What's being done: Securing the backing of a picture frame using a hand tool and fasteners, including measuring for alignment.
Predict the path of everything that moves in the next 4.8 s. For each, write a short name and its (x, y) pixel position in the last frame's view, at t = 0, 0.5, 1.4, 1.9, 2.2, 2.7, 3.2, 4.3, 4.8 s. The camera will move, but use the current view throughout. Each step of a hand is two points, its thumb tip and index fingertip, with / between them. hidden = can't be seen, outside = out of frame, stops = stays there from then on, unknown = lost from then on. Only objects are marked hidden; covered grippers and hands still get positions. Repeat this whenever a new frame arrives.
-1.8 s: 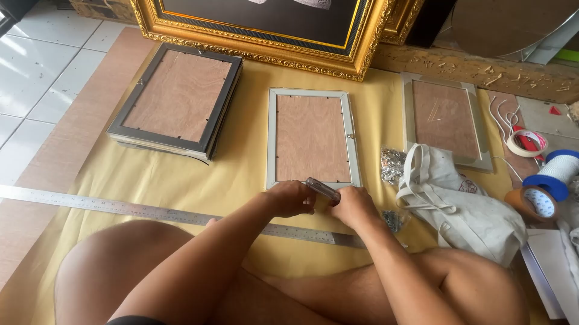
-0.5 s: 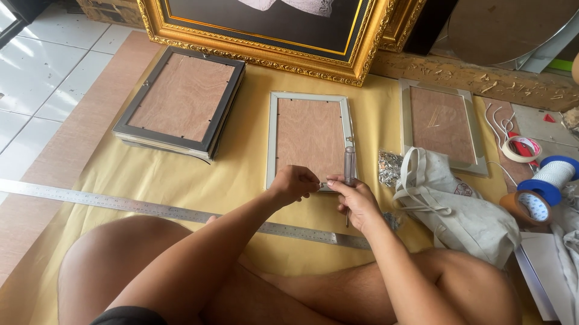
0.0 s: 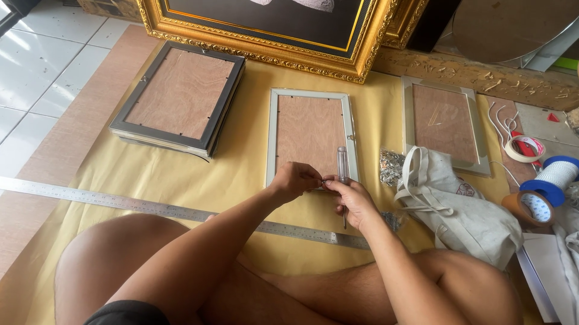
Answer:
screwdriver with clear handle and red collar: (344, 175) (341, 176) (349, 147) (338, 149) (333, 151) (331, 152) (330, 153) (335, 159) (333, 161)
left hand: (317, 185)/(319, 179) (318, 185)/(321, 179) (309, 182)/(312, 179) (307, 180)/(310, 178) (307, 181)/(309, 180) (306, 179)/(310, 177) (308, 180)/(311, 179) (305, 182)/(305, 180) (306, 191)/(316, 182)
right hand: (324, 182)/(326, 177) (325, 182)/(326, 178) (340, 144)/(341, 137) (332, 148)/(342, 133) (327, 152)/(338, 137) (326, 152)/(335, 137) (323, 153)/(331, 137) (328, 163)/(337, 149) (324, 161)/(323, 149)

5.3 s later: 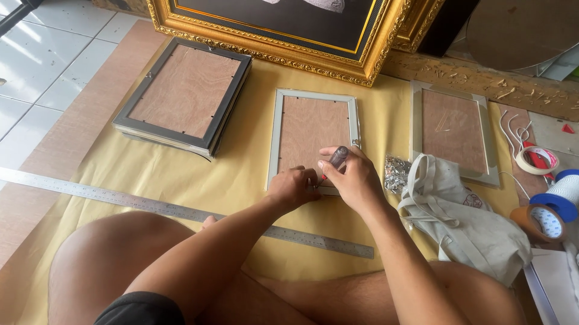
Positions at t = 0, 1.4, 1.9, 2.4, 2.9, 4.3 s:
screwdriver with clear handle and red collar: (334, 163) (333, 165) (331, 160) (334, 161) (332, 159) (324, 173)
right hand: (322, 164)/(322, 153) (319, 164)/(324, 154) (316, 160)/(321, 150) (328, 154)/(330, 147) (322, 157)/(323, 147) (322, 159)/(336, 163)

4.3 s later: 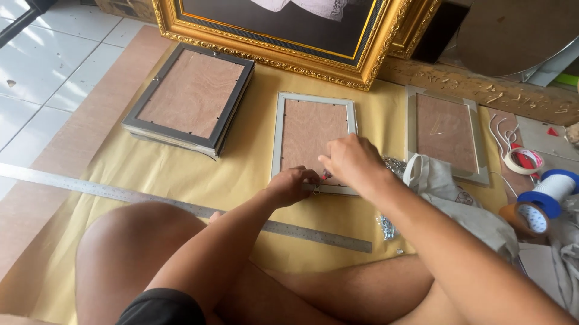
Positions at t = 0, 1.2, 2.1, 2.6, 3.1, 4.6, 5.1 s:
left hand: (308, 195)/(316, 183) (294, 209)/(309, 193) stops
right hand: (323, 159)/(337, 163) (339, 159)/(338, 162) (326, 167)/(320, 165) (335, 172)/(321, 175) (341, 165)/(329, 171) (332, 158)/(342, 168) (338, 167)/(331, 172)

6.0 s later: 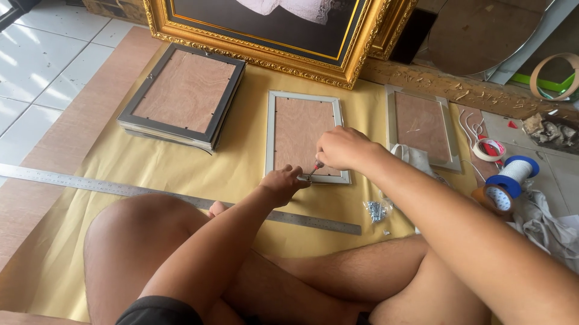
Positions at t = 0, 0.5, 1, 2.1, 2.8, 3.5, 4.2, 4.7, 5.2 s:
right hand: (323, 153)/(324, 164) (328, 157)/(321, 161) (331, 163)/(324, 148) (316, 155)/(316, 162) (321, 164)/(323, 163) (319, 161)/(317, 162) (329, 160)/(323, 162) (318, 154)/(322, 158) (308, 154)/(311, 160)

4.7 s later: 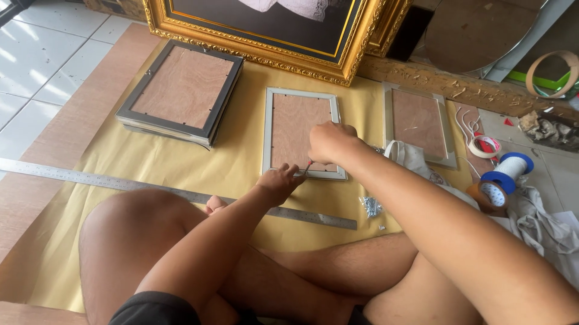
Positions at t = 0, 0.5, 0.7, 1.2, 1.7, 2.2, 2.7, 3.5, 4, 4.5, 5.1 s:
right hand: (316, 151)/(320, 155) (306, 151)/(309, 157) (309, 150)/(315, 158) (314, 159)/(315, 157) (324, 144)/(315, 149) (323, 143)/(326, 140) (318, 147)/(322, 156) (315, 151)/(321, 149) (324, 152)/(317, 151) (317, 146)/(305, 142) (316, 146)/(324, 154)

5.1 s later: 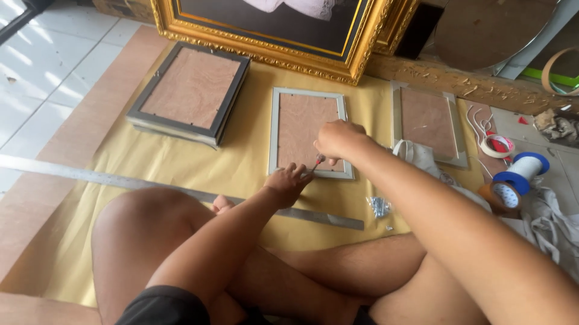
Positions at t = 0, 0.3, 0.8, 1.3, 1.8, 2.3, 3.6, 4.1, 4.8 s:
screwdriver with clear handle and red collar: (320, 159) (318, 159) (317, 164) (317, 160) (316, 160) (316, 159) (325, 163) (313, 197) (308, 208)
left hand: (292, 191)/(310, 175) (290, 193)/(306, 177) (290, 195)/(306, 180) (289, 196)/(305, 182) (291, 195)/(306, 181) (293, 197)/(307, 180) (301, 204)/(309, 181) (281, 156)/(284, 152) (280, 146)/(265, 140)
right hand: (322, 147)/(330, 154) (325, 153)/(317, 155) (316, 152)/(325, 153) (317, 149)/(320, 151) (325, 154)/(319, 161) (324, 145)/(319, 150) (329, 151)/(331, 160) (331, 199)/(326, 190) (346, 162)/(358, 154)

